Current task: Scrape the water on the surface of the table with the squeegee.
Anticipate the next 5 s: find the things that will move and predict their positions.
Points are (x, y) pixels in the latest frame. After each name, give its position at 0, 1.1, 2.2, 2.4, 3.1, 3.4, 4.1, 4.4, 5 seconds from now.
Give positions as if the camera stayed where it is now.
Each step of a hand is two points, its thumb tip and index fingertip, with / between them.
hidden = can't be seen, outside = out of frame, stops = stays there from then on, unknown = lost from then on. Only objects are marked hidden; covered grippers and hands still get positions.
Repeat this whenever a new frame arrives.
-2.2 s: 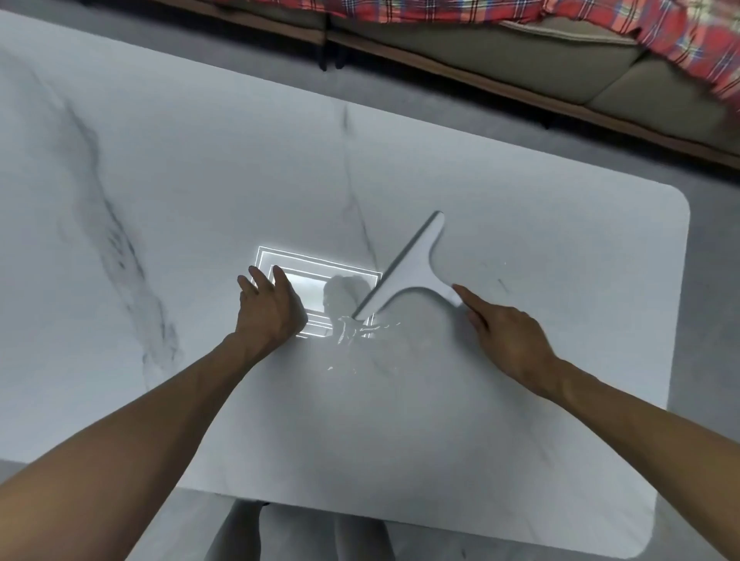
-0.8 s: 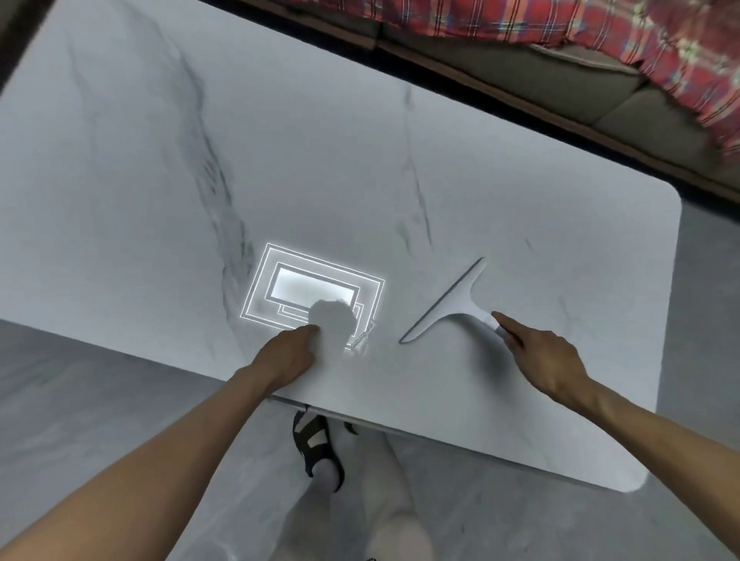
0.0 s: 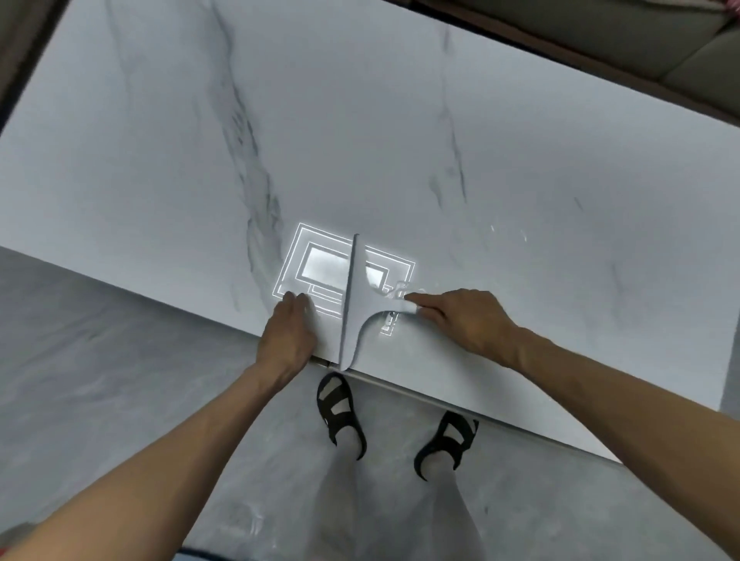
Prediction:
white squeegee: (365, 302) (476, 347) (401, 305) (499, 303) (482, 375) (599, 357) (596, 387) (649, 370) (502, 350)
left hand: (295, 330)/(302, 302) (371, 349)/(375, 318) (306, 329)/(310, 298) (351, 318)/(356, 302) (425, 361)/(423, 326) (478, 376)/(459, 342) (472, 378)/(453, 345) (468, 377)/(455, 345) (428, 336)/(419, 311)
right hand: (417, 307)/(402, 295) (544, 346)/(521, 333) (463, 312)/(444, 299) (568, 316)/(546, 303) (547, 373)/(522, 360) (666, 354)/(636, 341) (662, 380)/(634, 370) (725, 365)/(686, 352) (552, 334)/(529, 330)

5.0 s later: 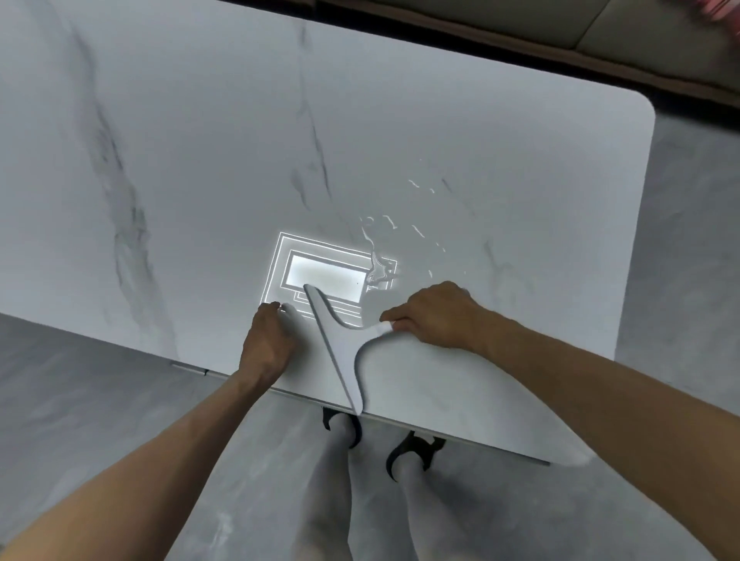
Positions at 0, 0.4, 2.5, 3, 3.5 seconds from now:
white squeegee: (346, 341) (464, 268) (531, 104) (538, 138) (610, 68)
left hand: (281, 333)/(278, 309) (315, 285)/(310, 261) (396, 224)/(384, 205) unknown
right hand: (393, 321)/(380, 318) (526, 264)/(510, 262) (570, 119)/(561, 119) (565, 180)/(566, 156) (621, 104)/(609, 109)

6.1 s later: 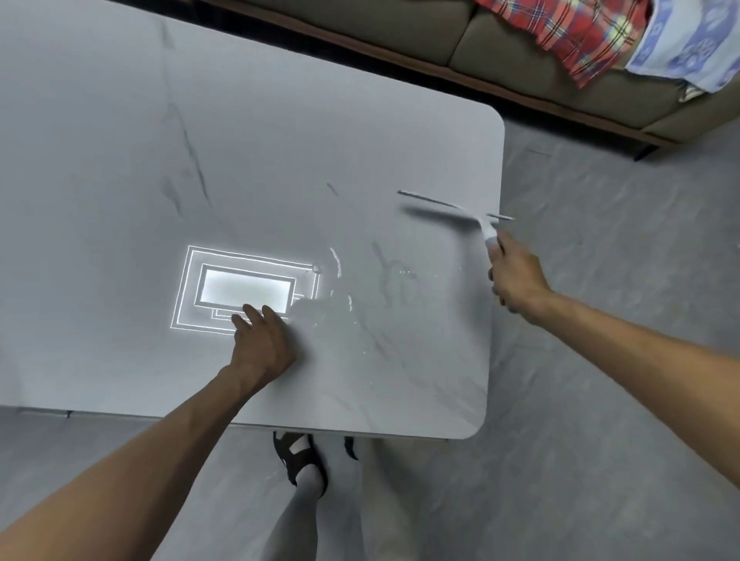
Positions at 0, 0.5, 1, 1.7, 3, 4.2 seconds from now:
white squeegee: (476, 216) (408, 222) (345, 227) (269, 369) (376, 403) (499, 387)
left hand: (263, 327)/(254, 312) (283, 348)/(263, 311) (242, 371)/(227, 341) (228, 367)/(225, 346) (307, 391)/(310, 356) (363, 385)/(348, 364)

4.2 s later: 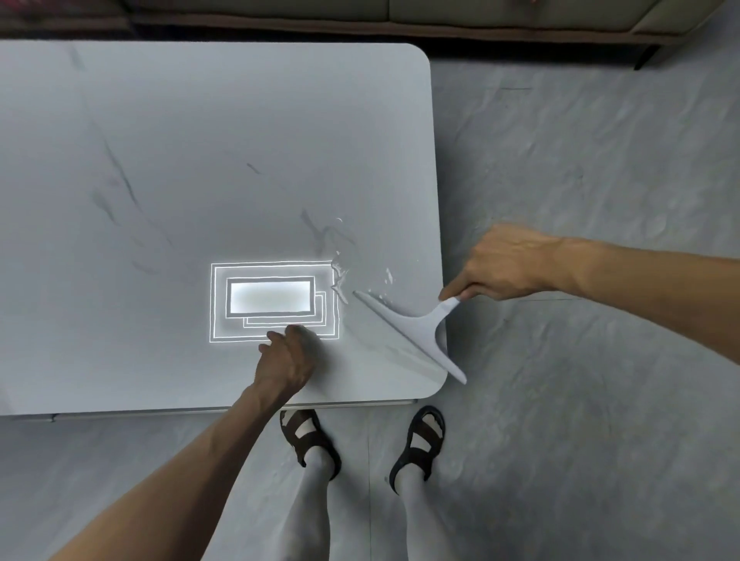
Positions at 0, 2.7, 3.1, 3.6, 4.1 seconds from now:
white squeegee: (421, 331) (365, 289) (394, 320) (430, 247) (433, 237)
left hand: (300, 353)/(288, 335) (317, 388)/(292, 376) (357, 372)/(332, 339) (375, 360)/(340, 331) (356, 367)/(334, 358)
right hand: (450, 299)/(427, 300) (412, 276)/(400, 272) (435, 291)/(418, 290) (475, 227)/(459, 225) (470, 255)/(466, 255)

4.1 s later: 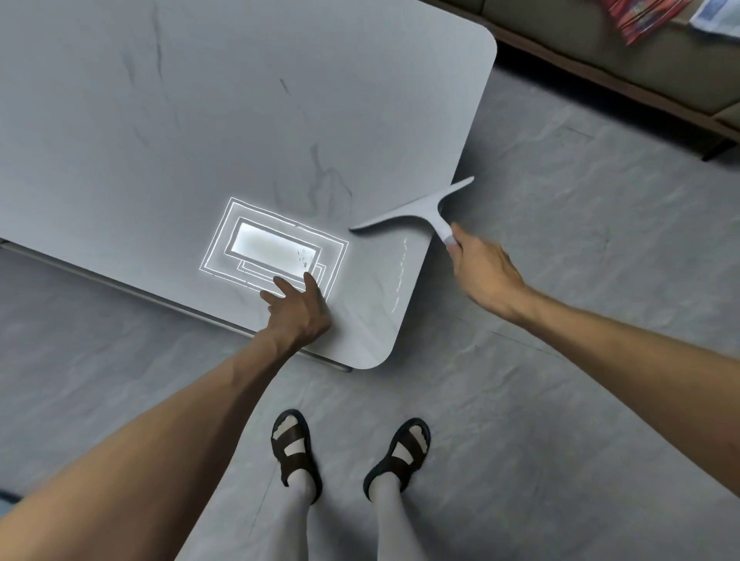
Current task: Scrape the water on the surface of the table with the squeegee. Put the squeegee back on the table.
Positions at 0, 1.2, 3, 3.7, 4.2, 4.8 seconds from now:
white squeegee: (424, 208) (407, 282) (443, 230) (298, 183) (383, 287) (348, 253)
left hand: (302, 311)/(286, 296) (290, 329)/(284, 295) (303, 322)/(300, 304) (209, 311)/(200, 295) (284, 321)/(277, 313) (288, 335)/(288, 318)
right hand: (453, 238)/(450, 240) (469, 289)/(451, 279) (476, 258)/(473, 252) (312, 222)/(304, 203) (439, 290)/(422, 281) (395, 252)/(384, 245)

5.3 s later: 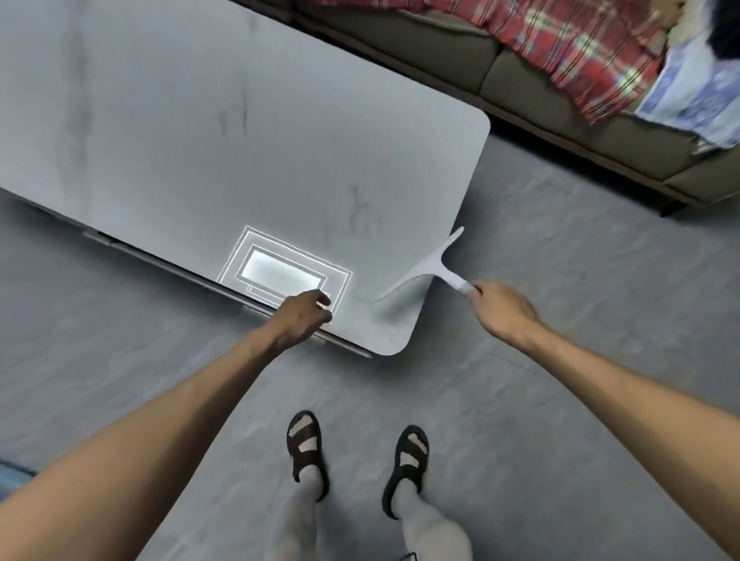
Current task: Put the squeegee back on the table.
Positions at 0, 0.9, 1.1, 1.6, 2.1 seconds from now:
white squeegee: (431, 266) outside outside outside outside
left hand: (324, 315)/(327, 305) outside outside outside outside
right hand: (464, 285)/(461, 302) outside outside outside outside

